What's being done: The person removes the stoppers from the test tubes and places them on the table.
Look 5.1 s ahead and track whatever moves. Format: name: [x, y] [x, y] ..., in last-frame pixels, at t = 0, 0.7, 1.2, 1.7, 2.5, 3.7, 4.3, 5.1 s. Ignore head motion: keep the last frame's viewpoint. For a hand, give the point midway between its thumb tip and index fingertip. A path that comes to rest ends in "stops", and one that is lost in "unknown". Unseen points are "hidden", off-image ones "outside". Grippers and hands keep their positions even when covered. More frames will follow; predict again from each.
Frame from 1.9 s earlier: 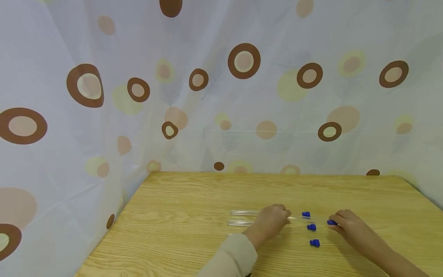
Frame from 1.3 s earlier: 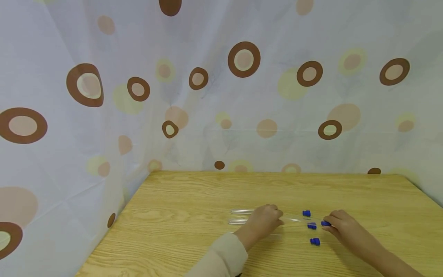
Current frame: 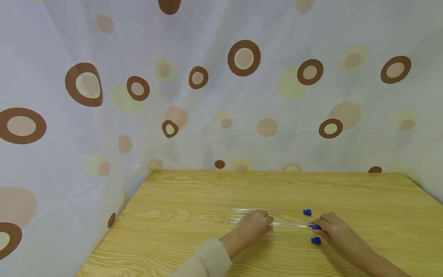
clear glass test tube: [280, 224] [279, 227] [276, 230] [273, 234] [269, 239] [266, 245] stops
blue stopper: [316, 227] [313, 231] [312, 234] [308, 237] [305, 243] [303, 247] [305, 249] [304, 251]
left hand: [274, 223] [270, 227] [268, 230] [265, 232] [261, 239] [259, 243] [260, 246] [259, 247]
right hand: [312, 226] [311, 230] [307, 232] [305, 236] [301, 242] [299, 245] [301, 247] [301, 250]

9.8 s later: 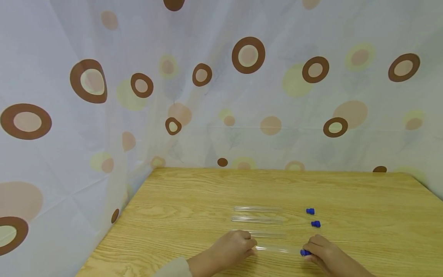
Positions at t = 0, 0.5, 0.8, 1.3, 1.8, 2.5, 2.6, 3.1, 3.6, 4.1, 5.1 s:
clear glass test tube: [267, 249] [267, 249] [267, 249] [265, 247] [265, 250] [263, 253] [262, 252] [260, 252] [260, 253] [259, 255] hidden
blue stopper: [305, 252] [306, 252] [307, 251] [314, 249] [317, 255] [323, 258] [324, 258] [325, 258] [324, 260] [324, 259] hidden
right hand: [303, 251] [303, 250] [303, 249] [311, 247] [316, 250] stops

